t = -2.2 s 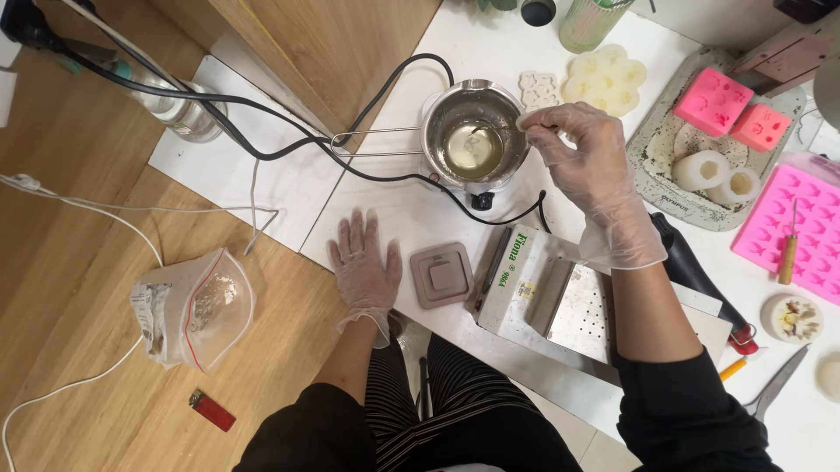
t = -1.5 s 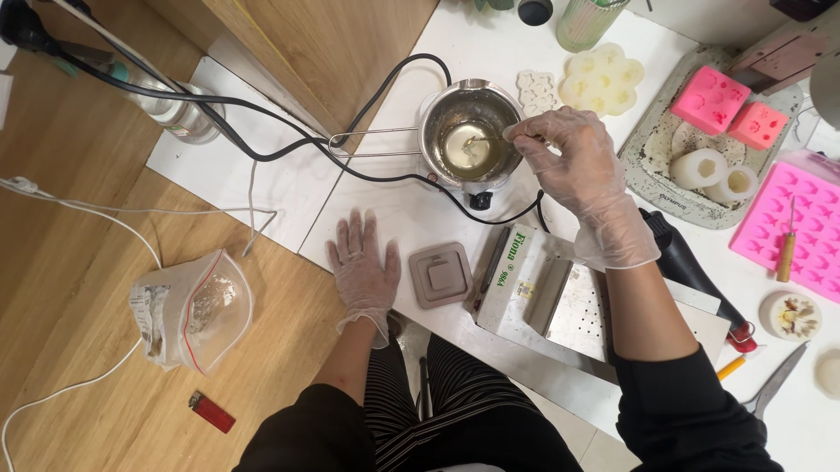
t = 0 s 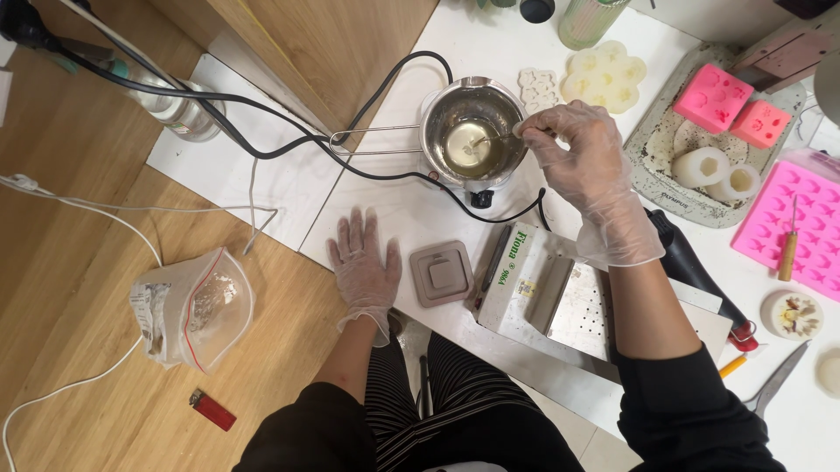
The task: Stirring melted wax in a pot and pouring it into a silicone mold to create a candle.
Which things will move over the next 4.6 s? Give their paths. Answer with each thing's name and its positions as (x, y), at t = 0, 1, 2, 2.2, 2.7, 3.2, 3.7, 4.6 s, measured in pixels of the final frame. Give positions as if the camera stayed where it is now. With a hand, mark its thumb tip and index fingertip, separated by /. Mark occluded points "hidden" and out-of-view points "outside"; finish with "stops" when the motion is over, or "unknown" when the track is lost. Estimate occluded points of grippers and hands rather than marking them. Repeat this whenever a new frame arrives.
left hand: (394, 241)/(369, 209) (394, 241)/(368, 211) (394, 240)/(368, 209) (393, 240)/(368, 210) (393, 241)/(369, 210) (393, 241)/(368, 211) (393, 241)/(369, 210) (484, 203)/(467, 205)
right hand: (522, 134)/(522, 133) (523, 132)/(523, 129) (520, 134)/(521, 134) (521, 134)/(520, 133) (517, 134)/(517, 132) (516, 137)/(516, 136) (521, 136)/(517, 133) (536, 113)/(531, 112)

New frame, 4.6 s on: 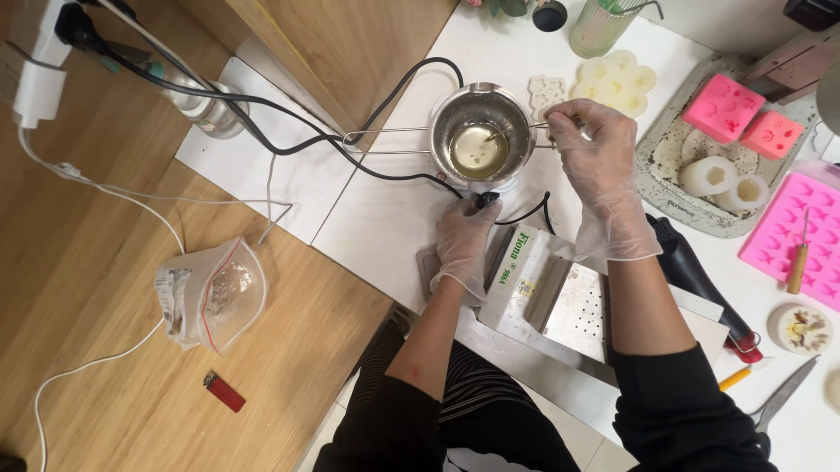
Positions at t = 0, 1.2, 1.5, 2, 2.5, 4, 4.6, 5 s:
long gold metal stirring spoon: (532, 127) (534, 124) (535, 124) (536, 123) (526, 128) (522, 128) (508, 149) (536, 132)
left hand: (499, 205)/(482, 207) (495, 200)/(484, 207) (492, 197)/(490, 204) (503, 205)/(489, 205) (447, 199)/(450, 207) (370, 255)/(349, 230) stops
right hand: (552, 117)/(548, 116) (556, 115)/(552, 113) (557, 115)/(552, 113) (558, 113)/(554, 112) (548, 123)/(543, 118) (531, 140)/(529, 125) (530, 133)/(523, 136) (570, 133)/(567, 138)

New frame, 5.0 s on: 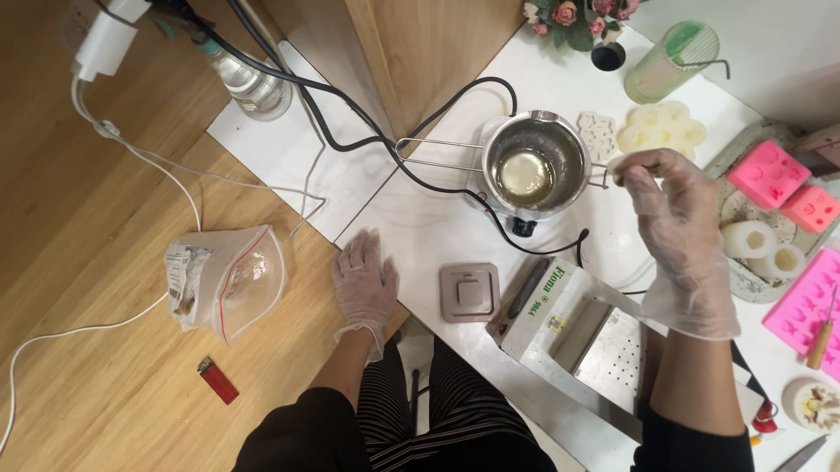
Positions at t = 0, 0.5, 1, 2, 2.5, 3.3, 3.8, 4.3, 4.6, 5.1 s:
long gold metal stirring spoon: (591, 164) (584, 175) (587, 177) (563, 163) (571, 150) (565, 171) (566, 173) (577, 163) (567, 158) (576, 157)
right hand: (627, 171)/(620, 174) (611, 174)/(608, 175) (606, 169)/(602, 173) (581, 163)/(577, 162) (587, 162)/(582, 155) (596, 162)/(589, 163) (595, 163)/(590, 164) (601, 161)/(596, 158) (595, 161)/(589, 161) (605, 155)/(595, 154)

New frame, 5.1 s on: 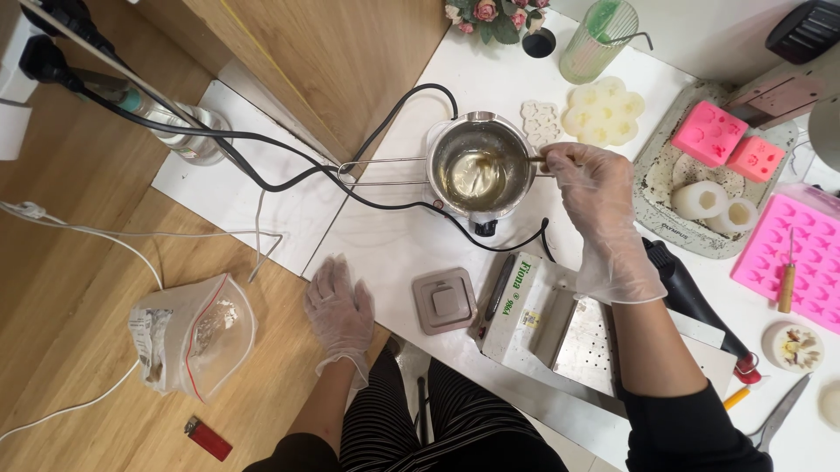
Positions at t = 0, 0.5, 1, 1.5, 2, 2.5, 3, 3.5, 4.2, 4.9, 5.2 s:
long gold metal stirring spoon: (525, 160) (522, 160) (502, 172) (502, 170) (504, 174) (512, 168) (520, 156) (518, 160) (524, 153) (503, 174) (500, 172)
right hand: (552, 155)/(543, 154) (550, 151)/(540, 152) (530, 163)/(520, 161) (536, 155)/(525, 160) (537, 156)/(526, 163) (547, 151)/(537, 157) (558, 144)/(548, 145) (552, 149)/(540, 152) (561, 143)/(551, 144) (532, 159)/(524, 161) (530, 160)/(521, 161)

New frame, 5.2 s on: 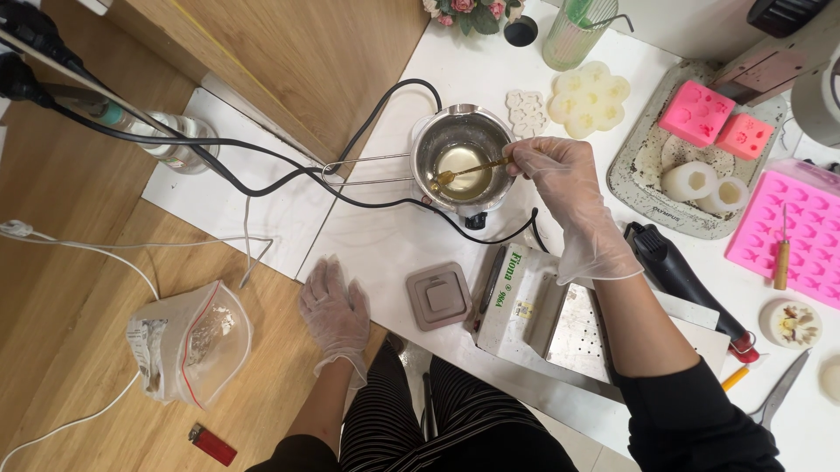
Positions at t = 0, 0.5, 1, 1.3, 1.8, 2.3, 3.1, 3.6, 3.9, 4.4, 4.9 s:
long gold metal stirring spoon: (486, 165) (485, 160) (489, 142) (491, 142) (490, 144) (502, 139) (497, 136) (500, 138) (505, 137) (506, 136) (512, 133)
right hand: (514, 151)/(505, 153) (514, 150)/(504, 149) (519, 144)/(509, 138) (521, 145)/(512, 142) (519, 146)/(509, 141) (535, 133)/(526, 131) (525, 141)/(519, 134) (529, 139)/(520, 136) (534, 135)/(526, 131) (535, 134)/(528, 130) (544, 130)/(535, 128)

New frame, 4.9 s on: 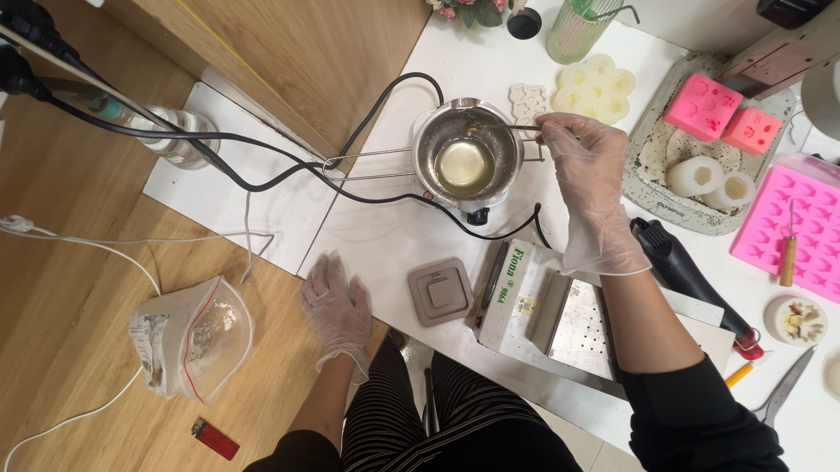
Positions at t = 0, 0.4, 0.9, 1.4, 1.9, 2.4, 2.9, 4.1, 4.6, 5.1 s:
long gold metal stirring spoon: (514, 127) (512, 133) (513, 131) (519, 125) (513, 132) (513, 131) (514, 132) (512, 144) (496, 171) (481, 178)
right hand: (547, 124)/(538, 122) (542, 129)/(535, 126) (545, 129)/(538, 124) (555, 120)/(546, 118) (542, 132)/(536, 125) (543, 132)/(539, 124) (545, 133)/(539, 124) (537, 143)/(529, 138) (524, 155)/(519, 151) (518, 136)/(540, 112)

